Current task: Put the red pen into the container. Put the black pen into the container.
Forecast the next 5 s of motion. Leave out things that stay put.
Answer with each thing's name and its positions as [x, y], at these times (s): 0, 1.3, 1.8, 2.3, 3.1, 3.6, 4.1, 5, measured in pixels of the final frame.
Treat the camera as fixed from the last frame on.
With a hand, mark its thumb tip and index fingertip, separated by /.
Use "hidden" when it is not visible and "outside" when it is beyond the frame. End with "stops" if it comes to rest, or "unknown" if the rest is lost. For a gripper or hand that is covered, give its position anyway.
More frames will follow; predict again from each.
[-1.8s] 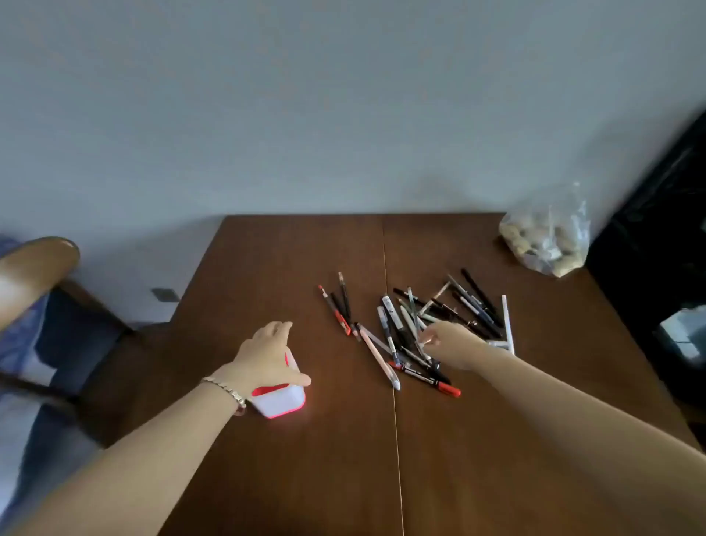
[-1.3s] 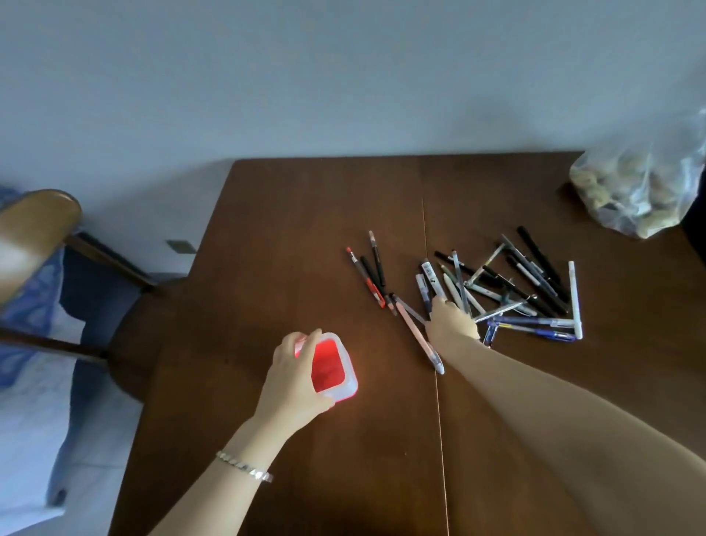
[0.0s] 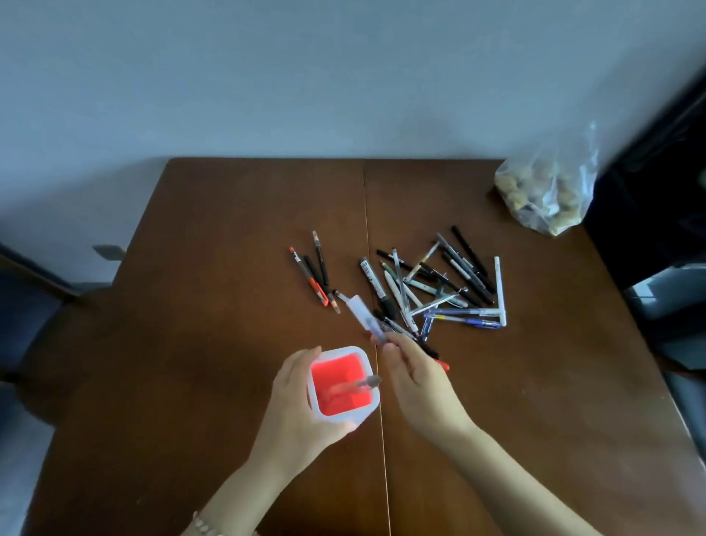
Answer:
white and red pen container: [343, 385] [348, 387] [353, 384] [406, 340] [395, 357] [395, 366] [404, 361] [413, 366]
pale pink pen: [355, 386] [360, 393] [391, 379] [421, 365] [408, 384] [403, 388] [414, 390] [425, 394]
pen with frosted cap: [367, 319] [342, 372] [354, 366] [422, 327] [411, 345] [411, 351] [425, 348] [434, 352]
red-capped marker and black pen bunch: [421, 348] [408, 358] [365, 378] [410, 338] [399, 354] [402, 366] [414, 363] [423, 368]
red pen and black pen bunch: [313, 280] [313, 280] [313, 280] [313, 280] [309, 303] [371, 355] [388, 355] [398, 362]
black marker and gray pen bunch: [376, 287] [376, 287] [376, 287] [376, 287] [376, 287] [376, 287] [376, 287] [333, 341]
left hand: [366, 418]/[327, 345] [383, 411]/[341, 349] [381, 415]/[340, 343] [331, 335]/[355, 289] [317, 311]/[319, 312] [390, 347]/[388, 318] [378, 289]/[388, 286] [333, 354]/[335, 345]
right hand: [382, 342]/[366, 346] [420, 375]/[403, 368] [355, 389]/[365, 334] [395, 376]/[412, 324] [389, 381]/[399, 339] [381, 400]/[396, 339] [399, 395]/[414, 344] [412, 400]/[420, 351]

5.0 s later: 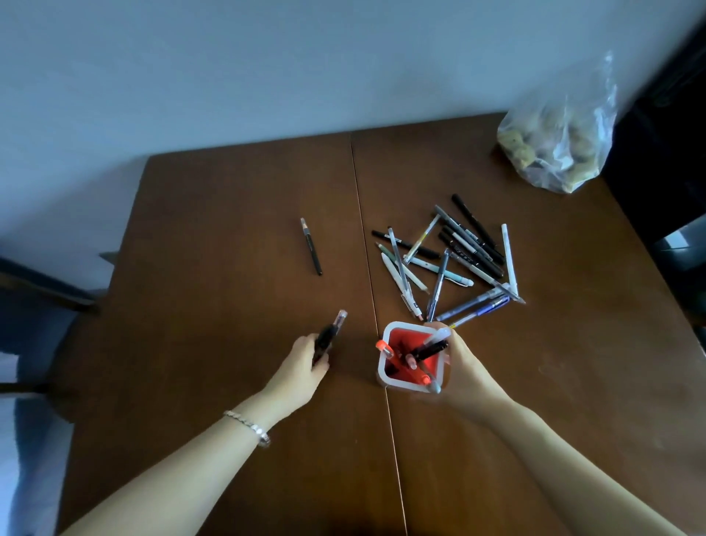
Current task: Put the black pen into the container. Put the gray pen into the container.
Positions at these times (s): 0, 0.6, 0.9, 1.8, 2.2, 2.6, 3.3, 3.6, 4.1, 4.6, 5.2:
black marker and gray pen bunch: [328, 336] [402, 339] [403, 362] [390, 364] [389, 365] [390, 363] hidden hidden hidden hidden hidden
black pen with clear cap: [311, 246] [311, 246] [311, 246] [319, 239] [411, 281] [357, 242] [394, 349] hidden hidden hidden hidden
clear gray pen: [398, 260] [398, 260] [398, 260] [398, 260] [393, 249] [362, 256] [393, 341] hidden hidden hidden hidden
pair of blue pens: [475, 307] [475, 307] [475, 307] [475, 307] [475, 307] [475, 307] [475, 307] [475, 307] [475, 307] [488, 328] [447, 338]
left hand: [328, 350]/[330, 340] [430, 342]/[423, 338] [398, 336]/[409, 310] [314, 256]/[303, 245] [394, 275]/[408, 272] [374, 260]/[380, 263] [416, 337]/[416, 305] [409, 330]/[412, 305] [422, 406]/[410, 318] [408, 387]/[403, 321] [415, 393]/[405, 328]
right hand: [413, 393]/[416, 342] [402, 394]/[413, 332] [398, 394]/[415, 335] [403, 391]/[415, 328] [403, 393]/[415, 327] [403, 391]/[415, 331] [404, 391]/[418, 332] [405, 392]/[418, 329] [502, 312]/[480, 280] [495, 345]/[487, 334] [410, 346]/[406, 341]

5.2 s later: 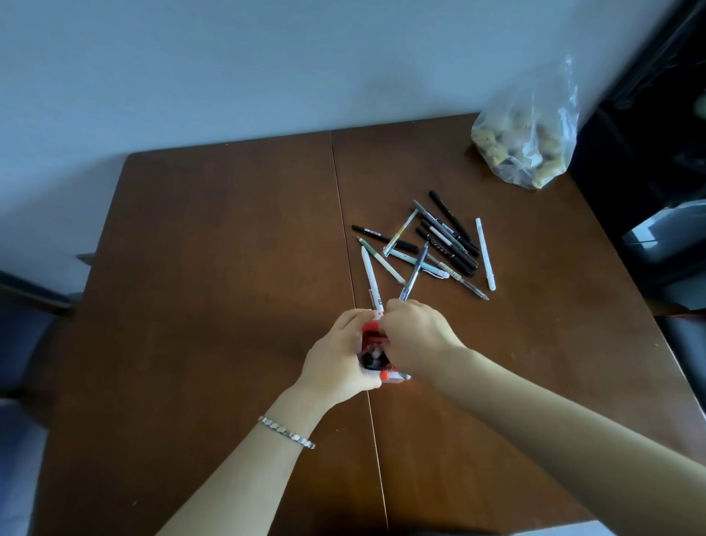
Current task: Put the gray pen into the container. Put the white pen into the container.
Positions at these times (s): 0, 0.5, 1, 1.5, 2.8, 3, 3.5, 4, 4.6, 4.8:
white and red pen container: [379, 351] [385, 345] [327, 339] [326, 339] [325, 350] [325, 351] [322, 350] [320, 348] [325, 335] [325, 336]
pair of blue pens: [423, 325] [386, 334] [331, 327] [331, 328] hidden hidden hidden hidden hidden hidden
dark blue gel pen: [415, 273] [415, 273] [416, 275] [388, 280] [356, 338] [355, 334] [350, 320] [334, 338] [341, 340] [341, 340]
white pen with red tip: [372, 280] [372, 280] [372, 280] [354, 298] [331, 331] [323, 338] [318, 333] hidden hidden hidden
green and white pen: [382, 261] [382, 261] [382, 261] [382, 261] [382, 261] [382, 261] [382, 261] [382, 261] [381, 252] [371, 281]
light blue pen: [419, 264] [419, 264] [419, 264] [419, 264] [419, 264] [419, 264] [419, 264] [419, 264] [393, 262] [388, 292]
left hand: [391, 377]/[381, 315] [387, 368]/[375, 313] [337, 362]/[309, 306] [332, 364]/[306, 307] [312, 312]/[327, 307] [318, 314]/[330, 306] [313, 322]/[316, 300] [320, 334]/[311, 302] [315, 319]/[321, 299] [313, 319]/[319, 296]
right hand: [387, 332]/[383, 328] [408, 281]/[390, 276] [411, 301]/[393, 292] [356, 296]/[350, 289] [335, 344]/[333, 322] [341, 345]/[328, 327] [366, 296]/[352, 279] [349, 341]/[335, 316] [396, 275]/[405, 263] [399, 302]/[399, 301]

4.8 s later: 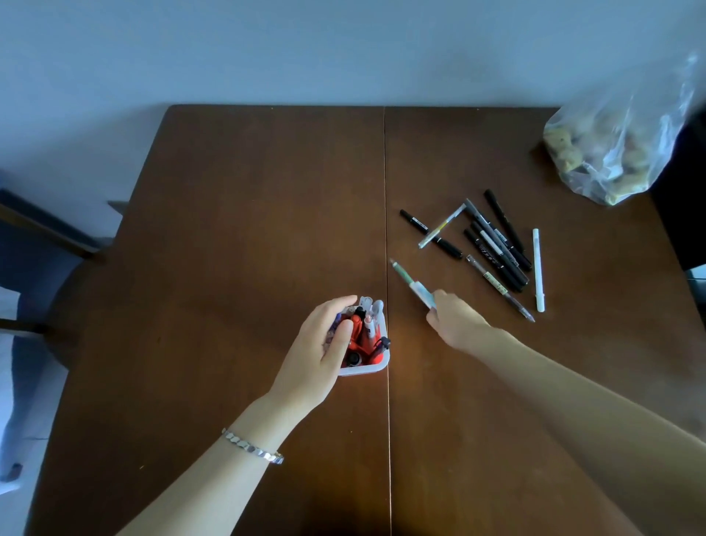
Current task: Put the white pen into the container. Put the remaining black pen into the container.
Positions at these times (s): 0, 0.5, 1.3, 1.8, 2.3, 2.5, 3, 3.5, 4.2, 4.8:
green and white pen: [409, 281] [415, 331] [373, 342] hidden hidden hidden hidden hidden hidden hidden
light blue pen: [426, 296] [464, 311] [454, 337] [375, 346] [372, 350] hidden hidden hidden hidden hidden
black patterned pen: [491, 259] [491, 259] [491, 259] [491, 259] [491, 259] [487, 249] [468, 304] [334, 317] hidden hidden
clear gel pen: [500, 287] [500, 287] [500, 287] [500, 287] [500, 287] [491, 278] [524, 343] [500, 415] [420, 454] hidden
left hand: [352, 321]/[360, 296] [349, 318]/[356, 293] [363, 363]/[344, 296] [366, 372]/[346, 299] [363, 368]/[346, 295] [365, 368]/[349, 296] [382, 365]/[349, 288] [346, 322]/[355, 315] [354, 331]/[357, 299] [332, 345]/[330, 299]
right hand: [437, 310]/[436, 307] [447, 316]/[440, 322] [467, 363]/[447, 330] [385, 329]/[382, 328] [495, 291]/[498, 268] [497, 290]/[504, 270] [486, 330]/[478, 329] [480, 324]/[448, 329] [453, 366]/[432, 357] [359, 328]/[364, 291]

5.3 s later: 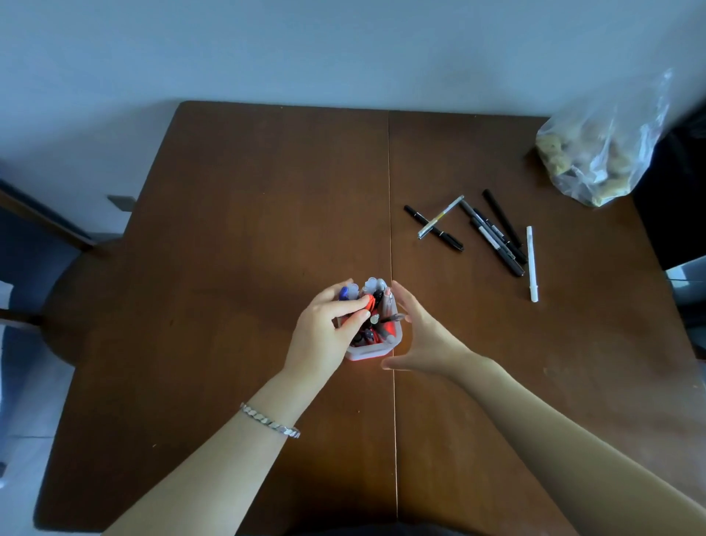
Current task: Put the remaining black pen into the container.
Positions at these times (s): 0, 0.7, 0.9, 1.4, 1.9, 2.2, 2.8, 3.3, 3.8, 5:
white and red pen container: [373, 328] [503, 316] [531, 300] [526, 298] [468, 349] [456, 359] [462, 362] [458, 362] [458, 360] [436, 294]
black twin-tip marker: [434, 228] [434, 228] [434, 228] [430, 240] [401, 281] [436, 319] [431, 338] [438, 342] hidden hidden
clear pen with yellow refill: [441, 217] [441, 217] [441, 217] [438, 232] [383, 264] [426, 285] [410, 305] [420, 337] hidden hidden
slim white pen: [532, 263] [532, 263] [532, 263] [532, 263] [532, 263] [532, 263] [532, 263] [532, 263] [532, 263] [532, 229]
left hand: [361, 310]/[365, 295] [441, 263]/[450, 243] [449, 238]/[445, 211] [423, 241]/[414, 239] [406, 284]/[415, 274] [439, 325]/[460, 323] [405, 326]/[416, 316] [413, 330]/[415, 329] [463, 331]/[468, 301] [441, 327]/[426, 251]
right hand: [381, 365]/[388, 285] [480, 343]/[490, 296] [507, 333]/[522, 280] [516, 327]/[535, 276] [449, 372]/[469, 324] [429, 380]/[455, 349] [443, 386]/[464, 356] [437, 386]/[466, 356] [433, 386]/[453, 329] [535, 260]/[539, 251]

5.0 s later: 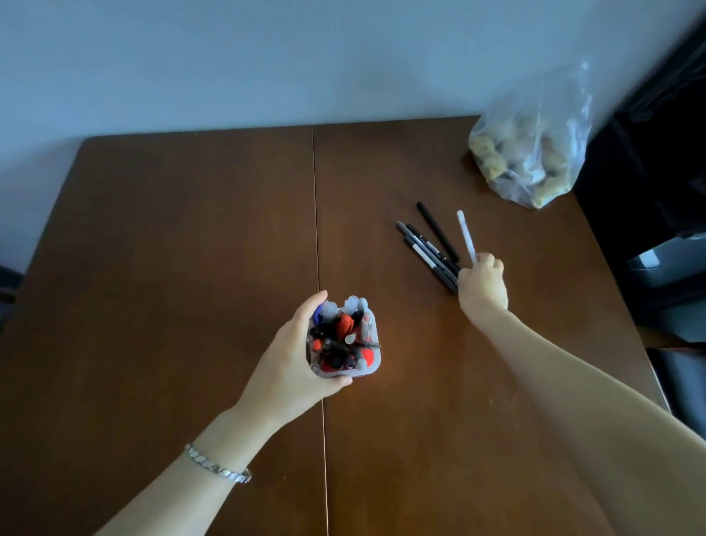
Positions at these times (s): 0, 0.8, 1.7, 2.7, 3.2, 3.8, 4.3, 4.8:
white and red pen container: [344, 341] [337, 339] [359, 350] [358, 351] [366, 357] [376, 340] [376, 344] [373, 336]
slim white pen: [469, 241] [393, 312] [362, 326] [373, 313] hidden hidden hidden hidden
black and gray pen: [431, 265] [383, 326] hidden [399, 319] [409, 327] [400, 330] [387, 331] hidden
left hand: [352, 379]/[329, 293] [350, 369]/[321, 289] [377, 387]/[347, 294] [362, 355]/[351, 300] [367, 325]/[369, 314] [394, 371]/[385, 300] [390, 355]/[374, 297] [383, 353]/[375, 314]
right hand: [472, 276]/[478, 265] [399, 321]/[403, 337] [367, 285]/[364, 286] [369, 316]/[368, 314] [416, 319]/[420, 296] [411, 328]/[409, 316] [389, 329]/[383, 331] [433, 259]/[436, 245]

